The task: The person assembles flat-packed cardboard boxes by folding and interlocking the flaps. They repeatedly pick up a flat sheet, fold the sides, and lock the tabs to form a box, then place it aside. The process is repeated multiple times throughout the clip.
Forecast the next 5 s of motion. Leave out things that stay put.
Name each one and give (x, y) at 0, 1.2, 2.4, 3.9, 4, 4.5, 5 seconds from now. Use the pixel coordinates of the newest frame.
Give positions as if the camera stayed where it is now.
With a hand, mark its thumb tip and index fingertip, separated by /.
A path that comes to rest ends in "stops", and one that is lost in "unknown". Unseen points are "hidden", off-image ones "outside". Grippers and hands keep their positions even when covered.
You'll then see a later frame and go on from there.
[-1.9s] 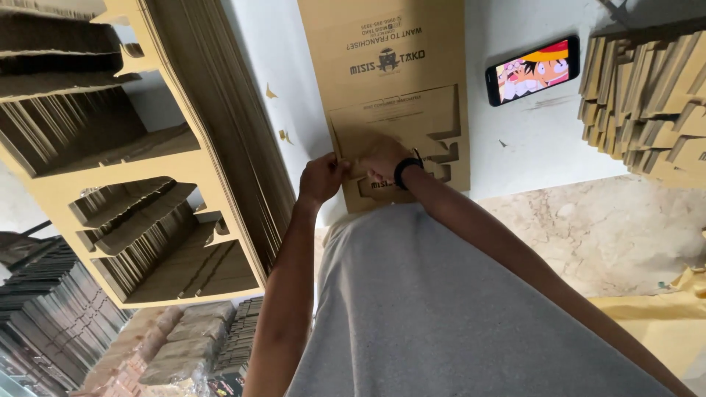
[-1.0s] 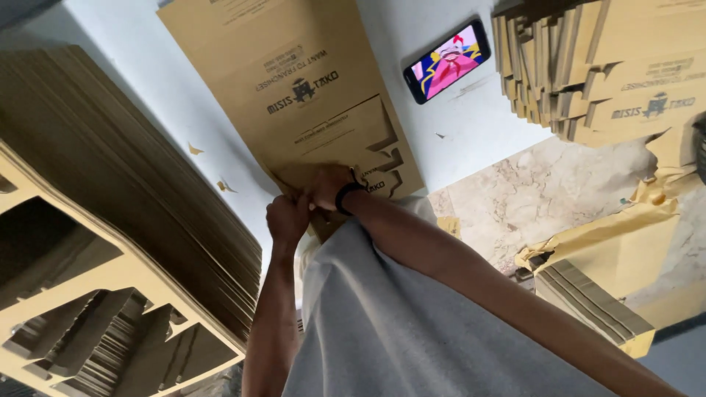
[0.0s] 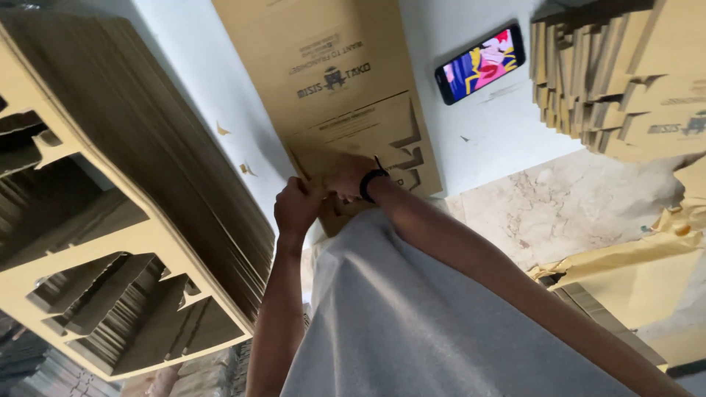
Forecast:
left hand: (315, 189)/(307, 189) (317, 173)/(310, 181) stops
right hand: (323, 185)/(337, 197) (329, 190)/(338, 197) (339, 181)/(341, 192) (328, 183)/(335, 189) stops

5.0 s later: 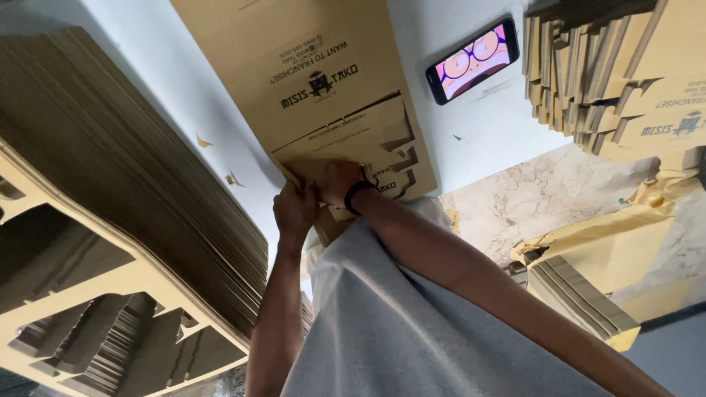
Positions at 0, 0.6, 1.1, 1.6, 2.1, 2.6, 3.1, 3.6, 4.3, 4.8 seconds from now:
bunch of long die-cut cardboard sheets: (311, 67) (310, 64) (311, 66) (310, 63) (315, 64) (329, 89) (328, 113) (336, 121) (333, 160) (342, 98)
bundle of cut-out cardboard box blanks: (347, 157) (349, 151) (351, 151) (350, 151) (352, 151) (356, 161) (358, 158) (359, 154) (355, 188) (348, 359)
left hand: (309, 183)/(304, 192) (305, 180)/(300, 189) (306, 182)/(303, 181) (304, 179)/(306, 184) (304, 195)/(302, 196) (304, 187)/(309, 189) (297, 213)/(299, 202) (335, 212)/(320, 211) (340, 237)/(335, 232) (356, 394)/outside
right hand: (321, 190)/(330, 193) (326, 189)/(331, 191) (322, 184)/(330, 186) (324, 191)/(332, 195) (314, 184)/(322, 182) (367, 247)/(376, 220) (381, 195)/(399, 198) (384, 200)/(385, 195) (383, 178)/(416, 178) (387, 227)/(374, 212)

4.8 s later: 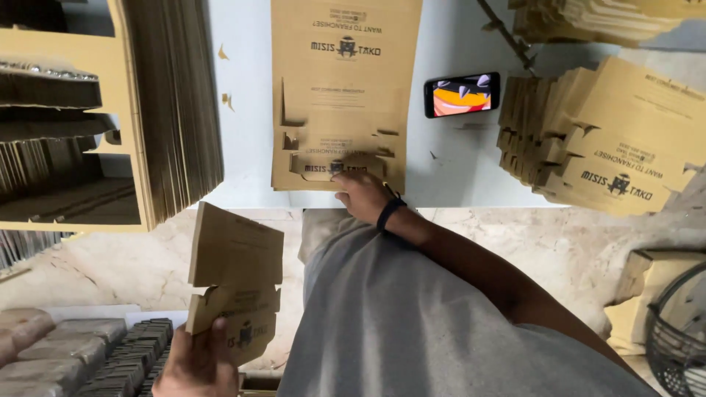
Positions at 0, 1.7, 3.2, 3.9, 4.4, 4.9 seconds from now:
bunch of long die-cut cardboard sheets: (346, 46) (365, 46) (338, 46) (272, 9) (458, 155) (440, 107)
bundle of cut-out cardboard box blanks: (235, 285) (681, 170) (628, 144) stops
left hand: (222, 320)/(212, 335) (567, 290)/(581, 220) (338, 180)/(334, 174) outside unknown
right hand: (338, 195)/(332, 178) (657, 244)/(688, 224) (428, 268)/(430, 270) (417, 221)/(418, 215) (378, 219)/(393, 188) (381, 163)/(402, 127)

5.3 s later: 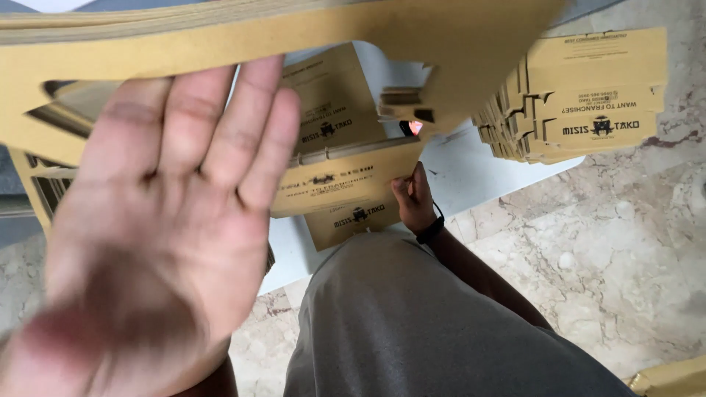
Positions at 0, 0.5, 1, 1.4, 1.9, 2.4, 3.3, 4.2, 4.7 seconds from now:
bunch of long die-cut cardboard sheets: (347, 127) (323, 151) (326, 152) (327, 156) (326, 157) (328, 156) (322, 156) (304, 142) (303, 153)
left hand: (76, 235)/(188, 43) (261, 81)/(263, 93) (297, 180)/(290, 172) (333, 261)/(301, 240) (320, 262)/(306, 239) (327, 261)/(311, 241) (314, 234)/(306, 238) (314, 233)/(312, 243) (300, 246)/(308, 244)
right hand: (398, 179)/(398, 158) (390, 188)/(390, 191) (385, 188)/(393, 189) (389, 187)/(398, 184) (393, 228)/(390, 185) (409, 232)/(389, 205) (344, 233)/(345, 232) (316, 231)/(325, 229) (310, 239)/(323, 241)

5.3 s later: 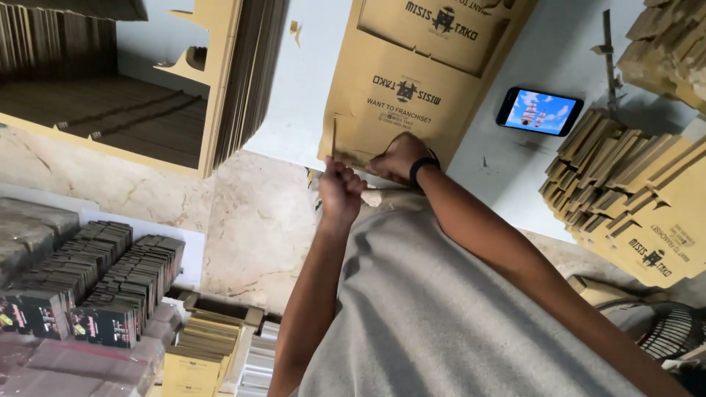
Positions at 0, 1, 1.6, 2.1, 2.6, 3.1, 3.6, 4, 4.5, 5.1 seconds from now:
bunch of long die-cut cardboard sheets: (425, 57) (415, 63) (418, 70) (426, 70) (416, 63) (427, 63) (422, 58) (423, 60) (422, 60) (424, 66)
left hand: (326, 158)/(339, 171) (315, 154)/(304, 154) (410, 191)/(452, 149) (404, 179)/(446, 132) (398, 123)/(409, 101) (356, 62)/(342, 59) (348, 62)/(333, 65) (348, 62)/(339, 70) (352, 63)/(342, 64) (367, 48)/(344, 66)
right hand: (367, 168)/(382, 175) (434, 195)/(429, 202) (429, 195)/(403, 197) (434, 194)/(409, 203) (427, 201)/(419, 206) (430, 143)/(429, 142) (365, 77)/(370, 103) (365, 69)/(369, 93) (364, 74)/(369, 93) (367, 91)/(363, 102)

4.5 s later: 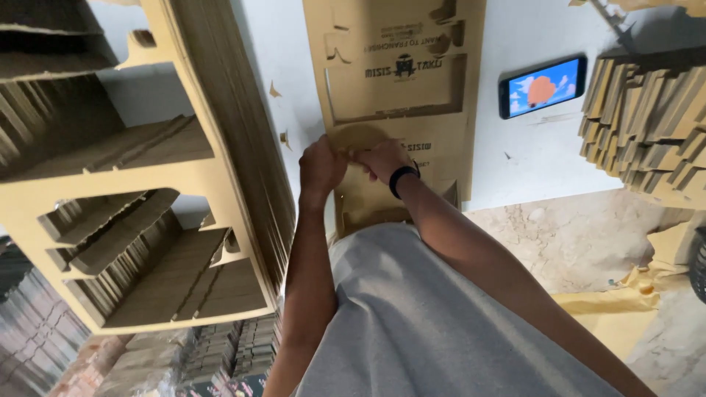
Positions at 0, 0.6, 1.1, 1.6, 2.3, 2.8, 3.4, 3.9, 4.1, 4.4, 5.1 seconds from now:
left hand: (339, 148)/(332, 149) (345, 134)/(334, 152) (360, 158)/(347, 176) (338, 176)/(335, 172) (338, 179)/(332, 180) (341, 186)/(332, 183) (343, 193)/(331, 185) (353, 195)/(337, 188) (354, 185)/(343, 188) stops
right hand: (353, 155)/(364, 169) (363, 159)/(364, 171) (367, 167)/(375, 178) (357, 175)/(369, 191) (343, 175)/(364, 194) (346, 179)/(362, 193) (361, 191)/(376, 212) (355, 197)/(367, 211) (365, 200)/(368, 212) (355, 197)/(371, 204) (348, 169)/(370, 189)

